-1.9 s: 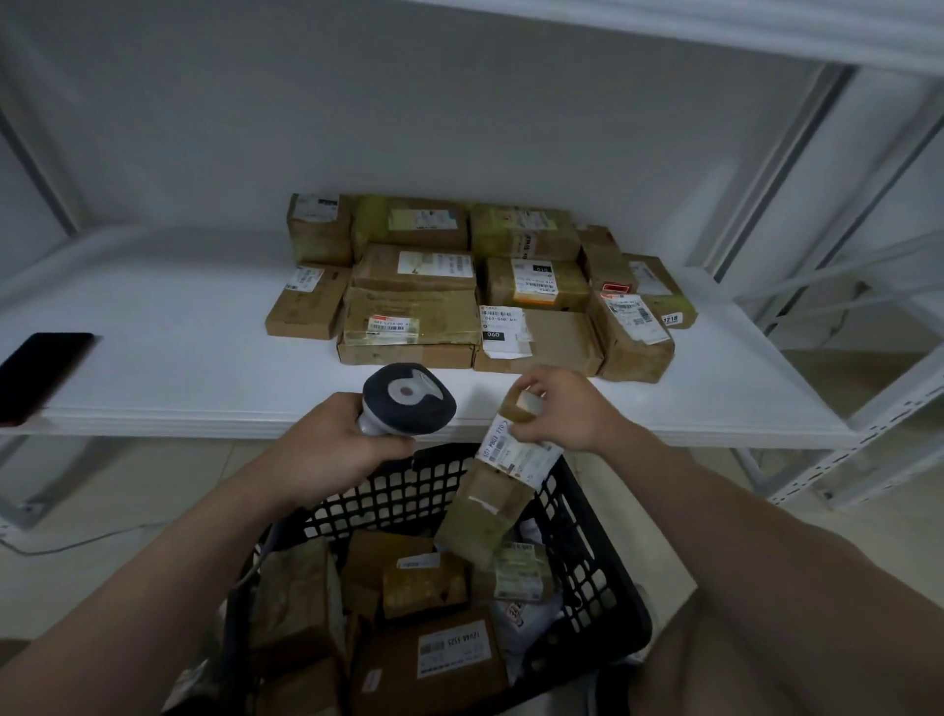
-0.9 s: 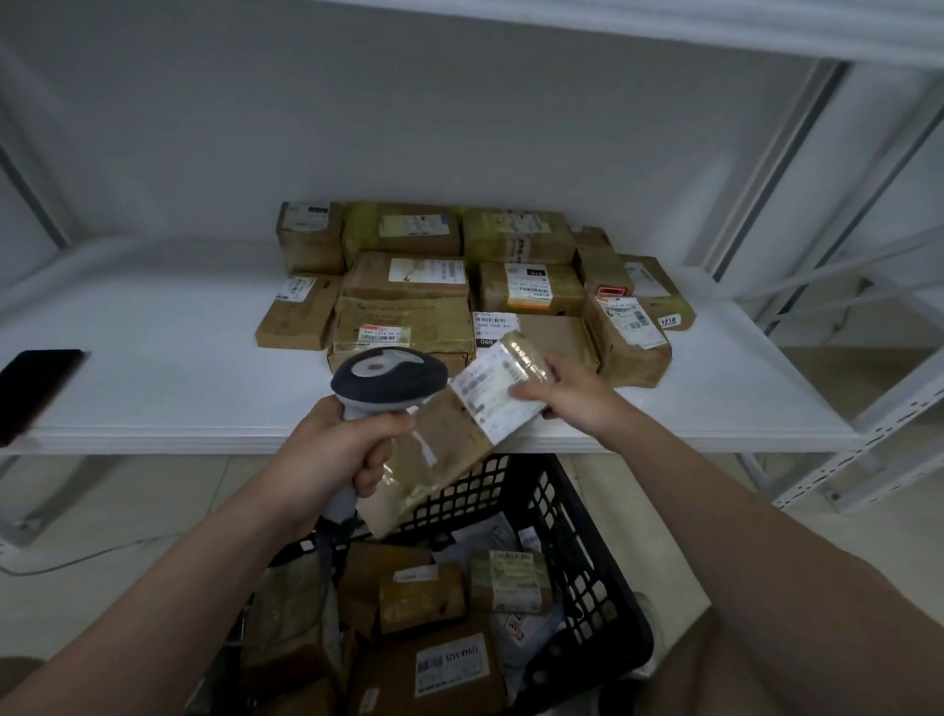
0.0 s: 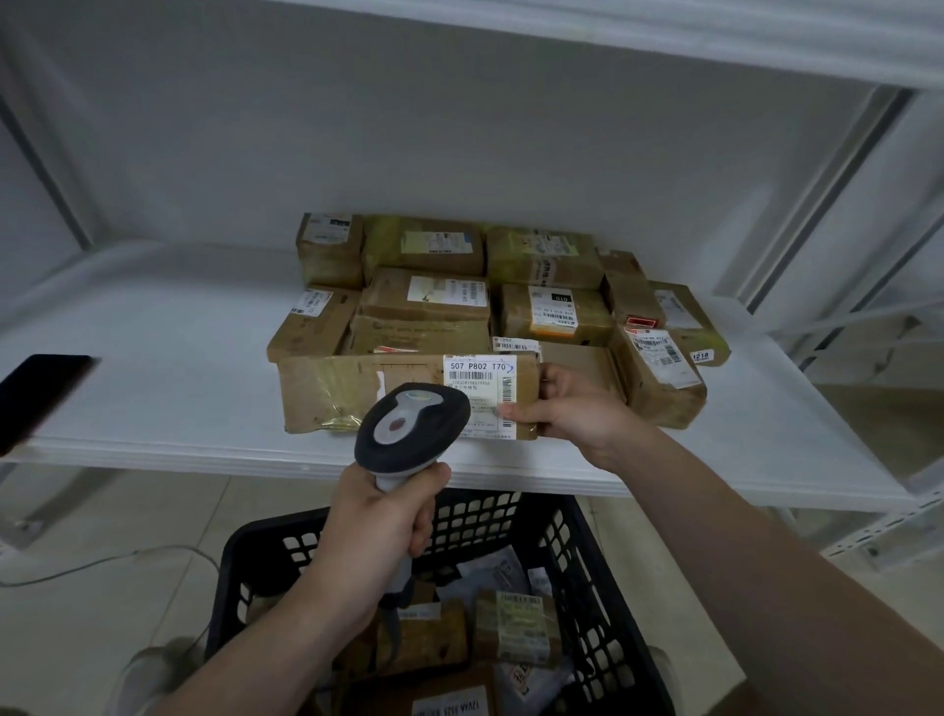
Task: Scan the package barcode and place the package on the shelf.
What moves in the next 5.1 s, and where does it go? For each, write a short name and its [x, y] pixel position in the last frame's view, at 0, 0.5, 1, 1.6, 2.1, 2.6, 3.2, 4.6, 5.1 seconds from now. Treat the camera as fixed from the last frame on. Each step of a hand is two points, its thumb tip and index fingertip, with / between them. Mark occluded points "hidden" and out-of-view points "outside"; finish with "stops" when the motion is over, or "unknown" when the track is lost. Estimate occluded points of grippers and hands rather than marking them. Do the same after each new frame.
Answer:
handheld barcode scanner: [410, 434] [420, 446] [420, 451] [435, 450] [466, 450] [465, 453] [460, 455] [442, 511] [423, 496]
long taped cardboard box: [410, 390] [415, 392] [418, 393] [491, 417] [573, 438] [587, 441] stops
flat brown box with red sticker: [428, 698] [428, 698] [428, 698] [428, 698] [428, 698] [428, 698] [428, 698] outside [425, 687]
left hand: [443, 465]/[434, 500] [451, 479]/[441, 521] [451, 484]/[436, 521] [467, 483]/[452, 518] [493, 486]/[482, 520] [493, 488]/[482, 515] [489, 488]/[477, 514] [451, 557]/[418, 574] [439, 537]/[425, 548]
right hand: [498, 416]/[506, 385] [501, 424]/[508, 391] [502, 429]/[511, 397] [570, 426]/[570, 423] [668, 445]/[664, 450] [620, 439]/[685, 411] [594, 448]/[649, 431] outside/[469, 681] [444, 686]/[458, 587]

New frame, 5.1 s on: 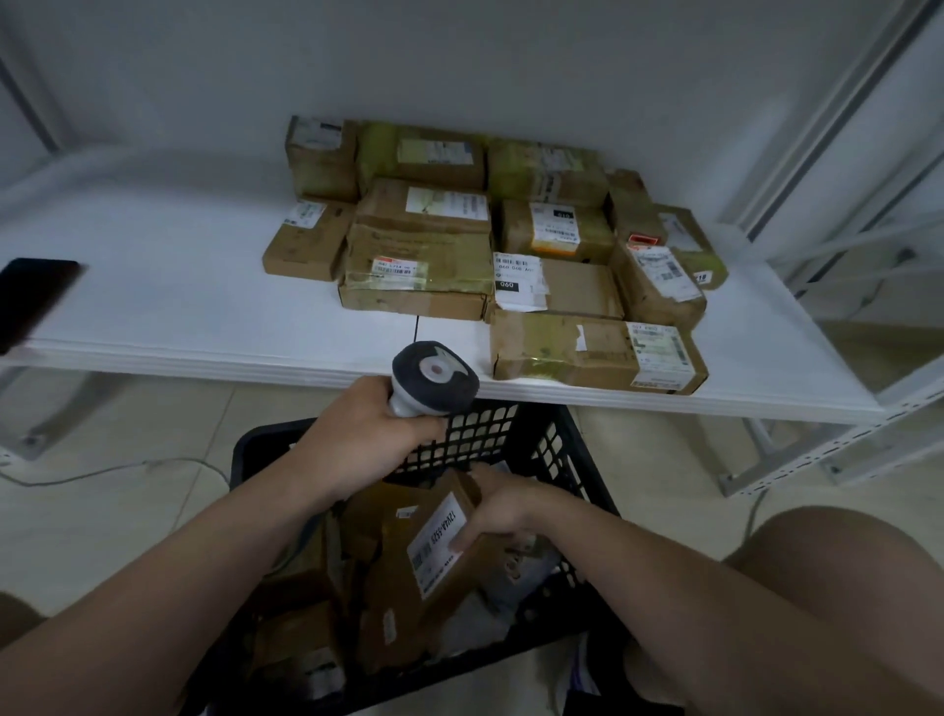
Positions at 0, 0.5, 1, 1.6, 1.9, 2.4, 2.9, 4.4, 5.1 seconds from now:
handheld barcode scanner: [432, 381] [372, 314] [406, 318] [399, 321] [411, 326] [429, 327] [437, 328] [382, 300] [372, 300]
flat brown box with red sticker: [428, 568] [472, 350] [466, 252] [516, 238] [597, 236] [580, 245] [577, 249] [559, 244] [558, 257]
left hand: [448, 419]/[434, 427] [405, 351]/[394, 376] [438, 351]/[429, 378] [433, 352]/[422, 381] [442, 357]/[436, 381] [458, 360]/[447, 386] [465, 361]/[455, 383] [415, 334]/[408, 358] [406, 334]/[400, 361]
right hand: [448, 558]/[459, 484] [528, 370]/[530, 323] [504, 320]/[533, 270] [546, 285]/[575, 263] [626, 256]/[645, 266] [615, 251]/[628, 261] [617, 262]/[627, 268] [439, 340]/[422, 295] [492, 300]/[522, 241]

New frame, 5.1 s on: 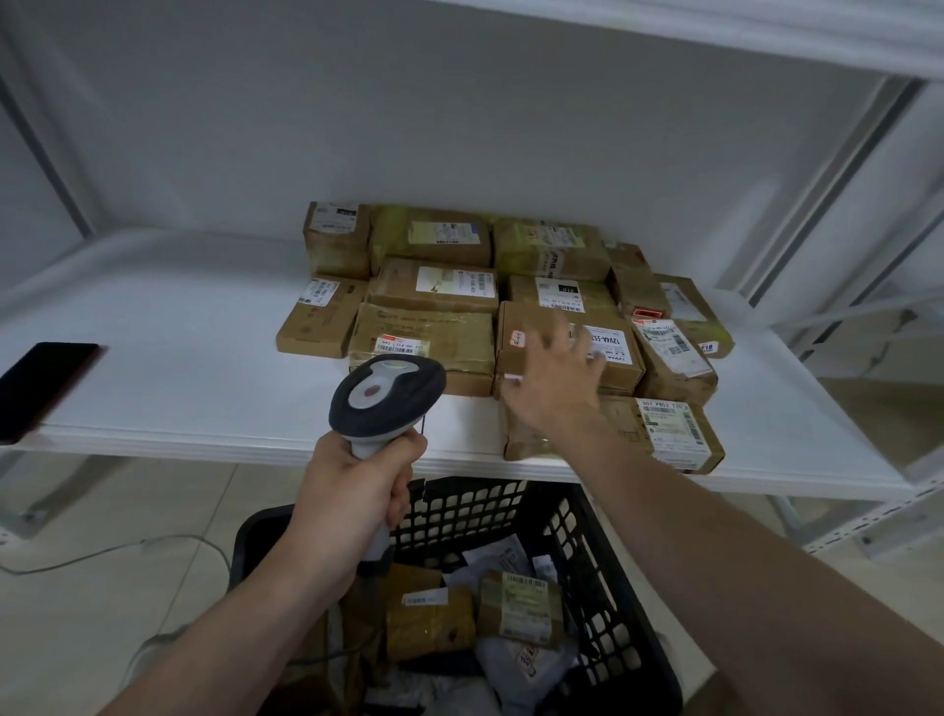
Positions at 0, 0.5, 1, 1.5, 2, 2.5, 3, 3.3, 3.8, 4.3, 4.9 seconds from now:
handheld barcode scanner: [385, 402] [397, 409] [411, 411] [418, 410] [427, 412] [436, 414] [439, 419] [434, 416] [409, 461] [348, 469] [348, 477]
taped box with large yellow-cornered label: hidden hidden hidden hidden hidden hidden hidden hidden [310, 666] [269, 651] [295, 656]
left hand: [418, 435]/[412, 464] [429, 443]/[423, 467] [441, 447]/[430, 472] [449, 445]/[441, 471] [457, 447]/[450, 471] [464, 448]/[457, 472] [467, 452]/[451, 478] [461, 454]/[454, 480] [424, 500]/[414, 523] [362, 511]/[354, 507] [361, 520]/[348, 522]
right hand: [502, 382]/[530, 323] [545, 410]/[552, 346] [561, 403]/[561, 353] [525, 438]/[556, 345] [542, 477]/[543, 351] [534, 450]/[558, 336] [538, 445]/[557, 345] [532, 450]/[553, 349] [432, 578]/[437, 531] [254, 672]/[296, 578] [327, 682]/[281, 645]

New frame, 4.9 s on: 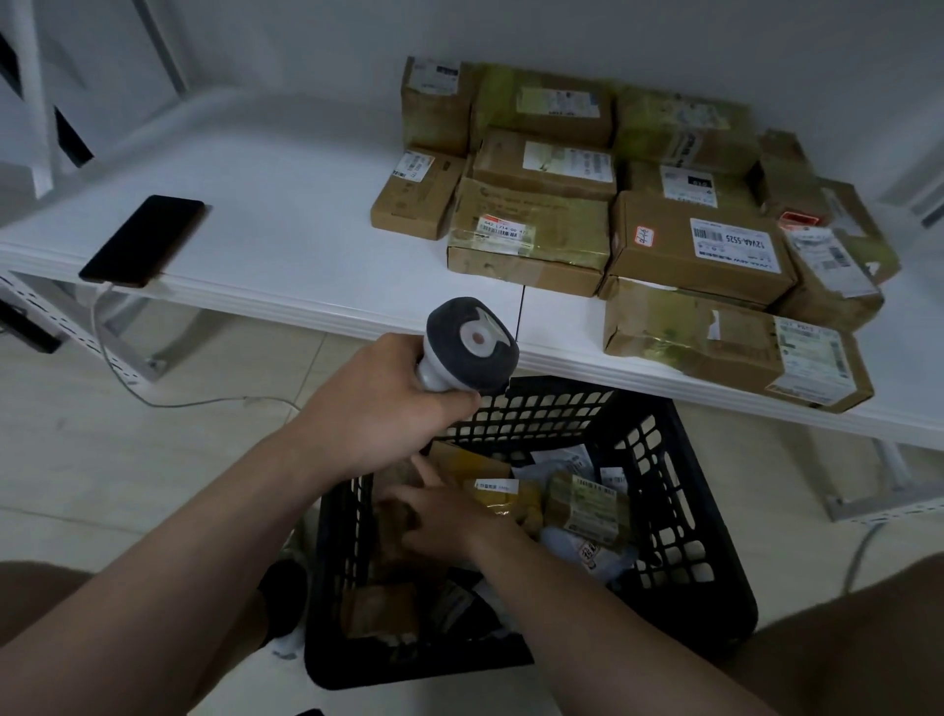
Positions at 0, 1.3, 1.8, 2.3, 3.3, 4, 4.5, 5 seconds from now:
handheld barcode scanner: [468, 347] [541, 300] [551, 294] [554, 295] [548, 306] [543, 305] stops
taped box with large yellow-cornered label: [395, 509] [735, 391] [783, 209] [774, 235] [767, 253] [758, 258] [769, 258] [779, 227]
left hand: [480, 392]/[464, 392] [570, 356]/[541, 369] [586, 338]/[576, 373] [587, 339]/[575, 378] [581, 353]/[561, 394] [580, 351]/[556, 387] [576, 353]/[571, 379] [575, 353]/[575, 378]
right hand: [413, 537]/[372, 500] [644, 333]/[664, 310] [678, 232]/[683, 233] [671, 249]/[681, 246] [674, 253]/[674, 256] [670, 255]/[672, 257] [674, 252]/[677, 256] [679, 269]/[687, 261]

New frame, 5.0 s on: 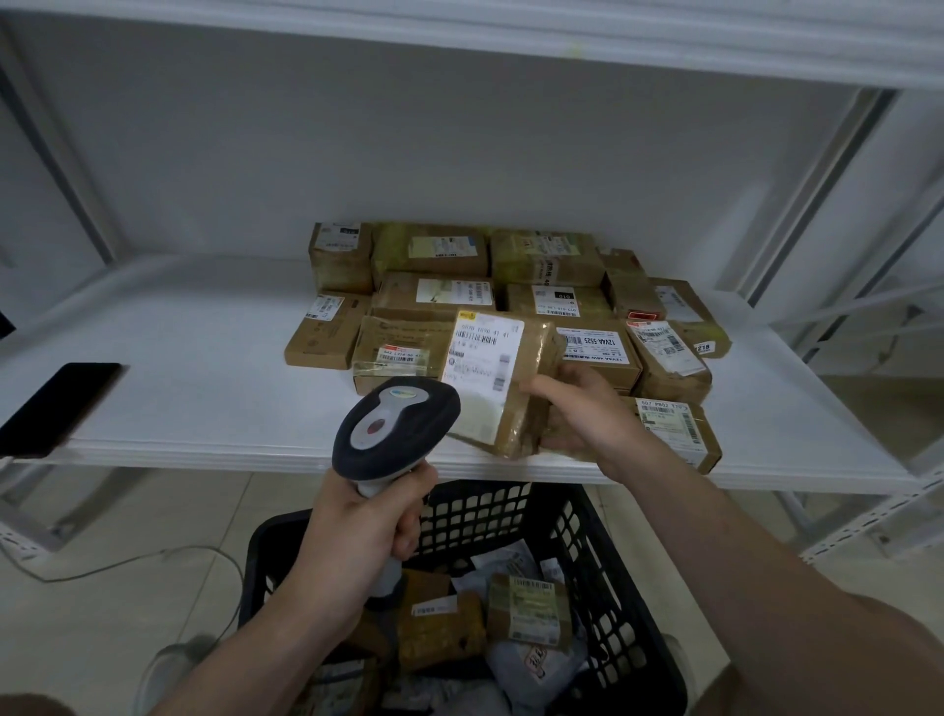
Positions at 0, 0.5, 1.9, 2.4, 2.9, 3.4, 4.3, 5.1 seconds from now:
handheld barcode scanner: [394, 433] [431, 459] [438, 462] [438, 462] [439, 461] [439, 463] [436, 461] [432, 457]
taped box with large yellow-cornered label: [496, 381] [516, 423] [518, 427] [517, 426] [518, 427] [518, 427] [517, 428] [508, 426]
left hand: [431, 469]/[429, 493] [451, 500]/[436, 523] [466, 507]/[436, 536] [465, 507]/[431, 538] [462, 507]/[444, 541] [469, 501]/[442, 540] [462, 509]/[442, 529] [455, 503]/[438, 517]

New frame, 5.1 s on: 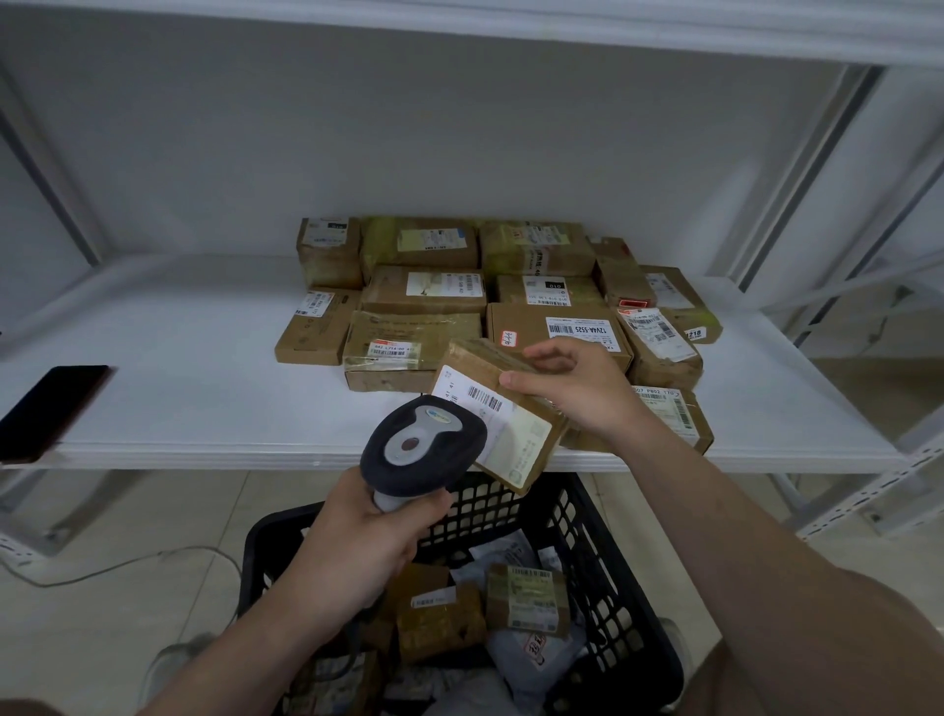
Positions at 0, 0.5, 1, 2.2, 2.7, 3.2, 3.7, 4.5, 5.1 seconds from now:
handheld barcode scanner: [422, 449] [387, 439] [387, 427] [376, 420] [377, 418] [379, 427] [413, 496] [445, 468] [410, 420]
taped box with large yellow-cornered label: [497, 415] [489, 436] [449, 417] [431, 402] stops
small taped box with greenish label: [527, 599] [527, 599] [527, 599] [527, 599] [527, 599] [527, 599] [514, 594] [495, 577] [518, 447]
left hand: [445, 493]/[430, 509] [420, 470]/[398, 508] [421, 465]/[399, 500] [404, 453]/[389, 487] [405, 452]/[387, 487] [405, 467]/[390, 490] [427, 533]/[413, 543] [460, 507]/[458, 488] [449, 469]/[432, 477]
right hand: [501, 379]/[519, 356] [495, 386]/[507, 398] [448, 377]/[455, 384] [441, 426]/[439, 384] [456, 420]/[449, 375] [458, 499]/[464, 493] [533, 619]/[518, 554] [508, 618]/[508, 574] [524, 494]/[517, 420]

